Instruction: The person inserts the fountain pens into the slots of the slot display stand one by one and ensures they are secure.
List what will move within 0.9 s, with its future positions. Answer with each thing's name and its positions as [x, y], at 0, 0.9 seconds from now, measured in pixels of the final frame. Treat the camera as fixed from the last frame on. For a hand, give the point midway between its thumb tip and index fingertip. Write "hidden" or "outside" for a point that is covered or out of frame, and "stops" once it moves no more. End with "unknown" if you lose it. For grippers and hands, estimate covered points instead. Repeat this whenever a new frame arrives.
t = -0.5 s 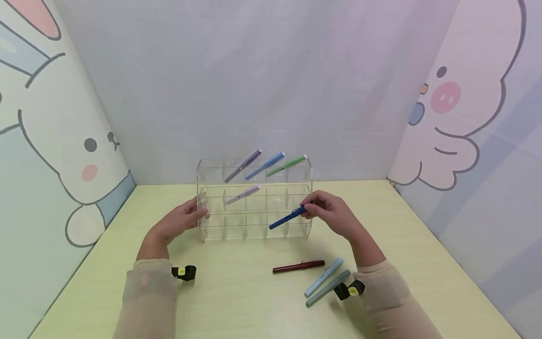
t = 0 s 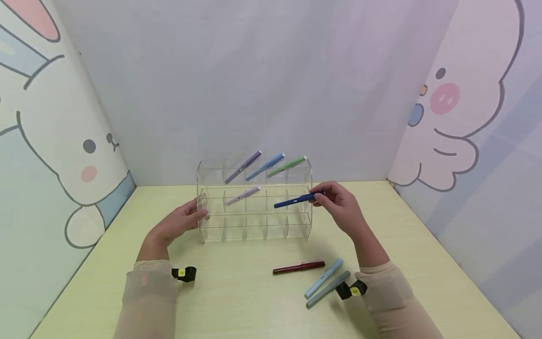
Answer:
dark blue fountain pen: [298, 200] [282, 189]
right hand: [315, 195] [294, 185]

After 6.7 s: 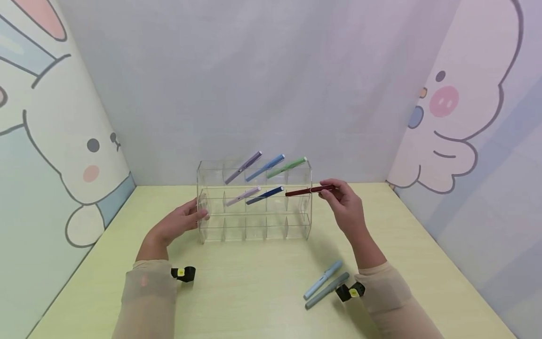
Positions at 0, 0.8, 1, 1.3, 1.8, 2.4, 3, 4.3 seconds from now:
dark red fountain pen: [309, 190] [292, 193] [290, 193] stops
pale blue fountain pen: [324, 280] [324, 280] [324, 280] [324, 280] [324, 280] [324, 280] [323, 279] [298, 216]
right hand: [325, 188] [304, 187] [302, 188] [301, 188] [301, 189] [324, 190] [331, 265] [308, 215]

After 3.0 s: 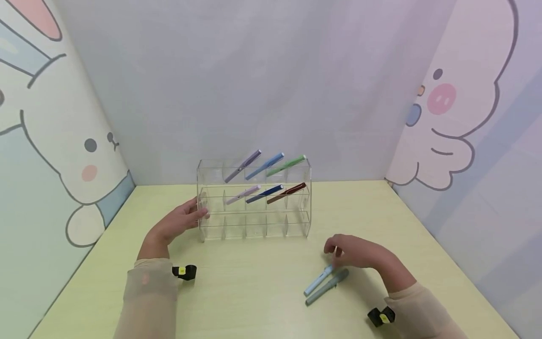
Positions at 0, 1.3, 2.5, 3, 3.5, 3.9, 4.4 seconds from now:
pale blue fountain pen: [323, 276] [298, 215] [252, 220] [246, 222] stops
right hand: [330, 262] [308, 214] [258, 219] [253, 221] [252, 223] [252, 222] [265, 215]

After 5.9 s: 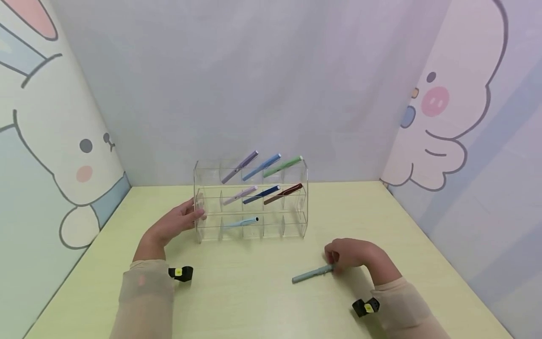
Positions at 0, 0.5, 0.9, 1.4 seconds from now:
gray-green fountain pen: [317, 272] [309, 247] [298, 214] [282, 210]
right hand: [336, 272] [321, 240] [313, 209] [294, 207]

